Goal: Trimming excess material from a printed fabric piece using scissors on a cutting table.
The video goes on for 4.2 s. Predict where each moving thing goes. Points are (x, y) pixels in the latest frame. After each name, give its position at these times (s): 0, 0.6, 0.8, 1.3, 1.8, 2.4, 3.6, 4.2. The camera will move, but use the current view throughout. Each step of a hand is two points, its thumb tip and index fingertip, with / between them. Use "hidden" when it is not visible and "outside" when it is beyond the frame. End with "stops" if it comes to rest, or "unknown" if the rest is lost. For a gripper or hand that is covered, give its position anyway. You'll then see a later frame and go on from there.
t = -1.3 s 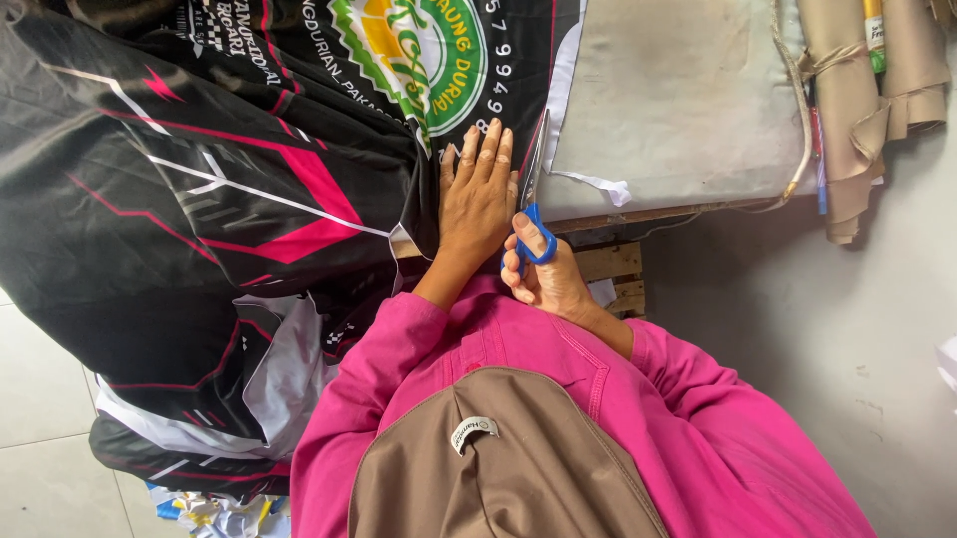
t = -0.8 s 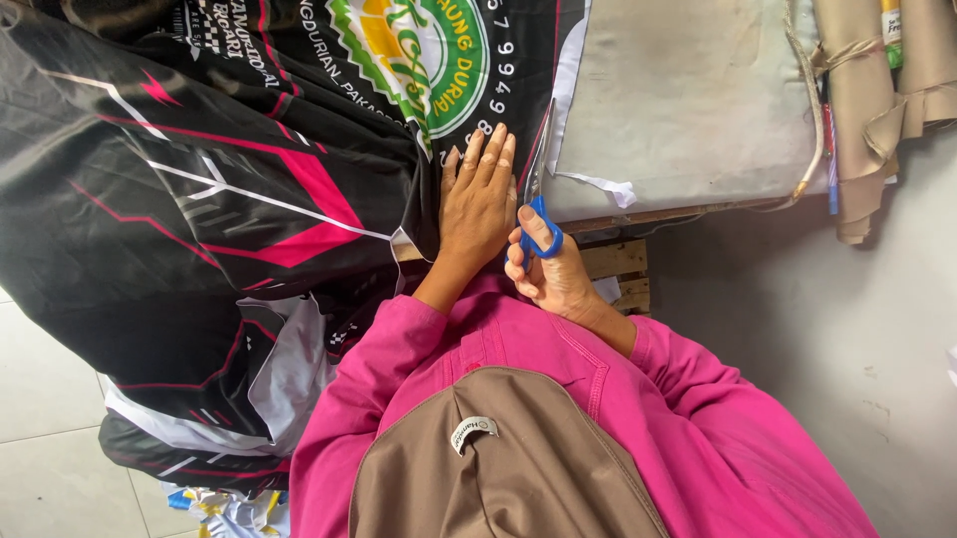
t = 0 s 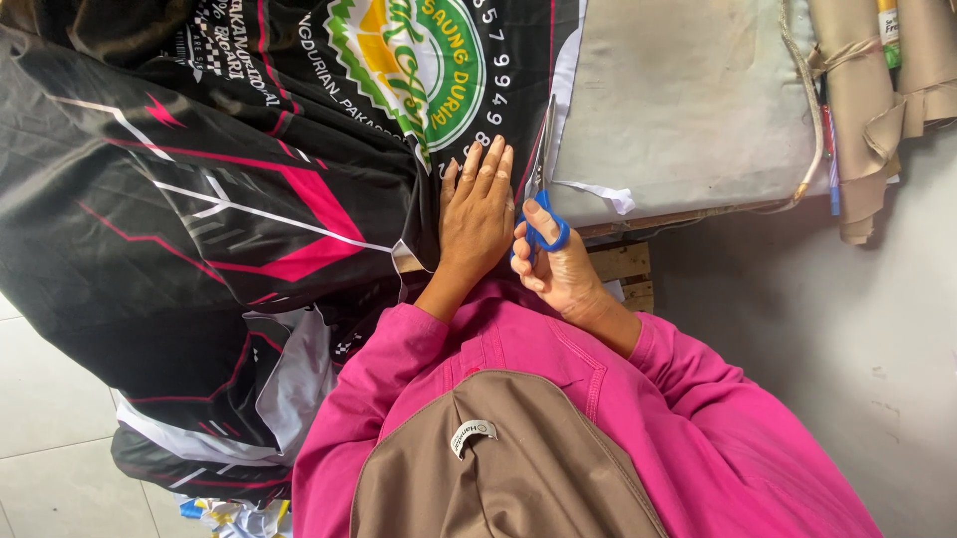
blue-handled scissors: (541, 188) (541, 176) (540, 173) (539, 165) (539, 162) (544, 145) (546, 141) (699, 53)
black printed jersey fabric: (307, 164) (302, 148) (302, 153) (302, 150) (301, 150) (302, 152) (306, 151) (296, 116)
left hand: (506, 188)/(511, 148) (518, 79)/(517, 28) (518, 80)/(516, 30) (534, 95)/(546, 58) (538, 103)/(546, 60) (532, 100)/(545, 62) (532, 99)/(547, 60) outside
right hand: (529, 200)/(516, 230) (526, 195)/(519, 224) (525, 192)/(519, 221) (525, 185)/(516, 215) (524, 182)/(516, 210) (531, 164)/(521, 195) (528, 158)/(523, 187) (617, 135)/(628, 126)

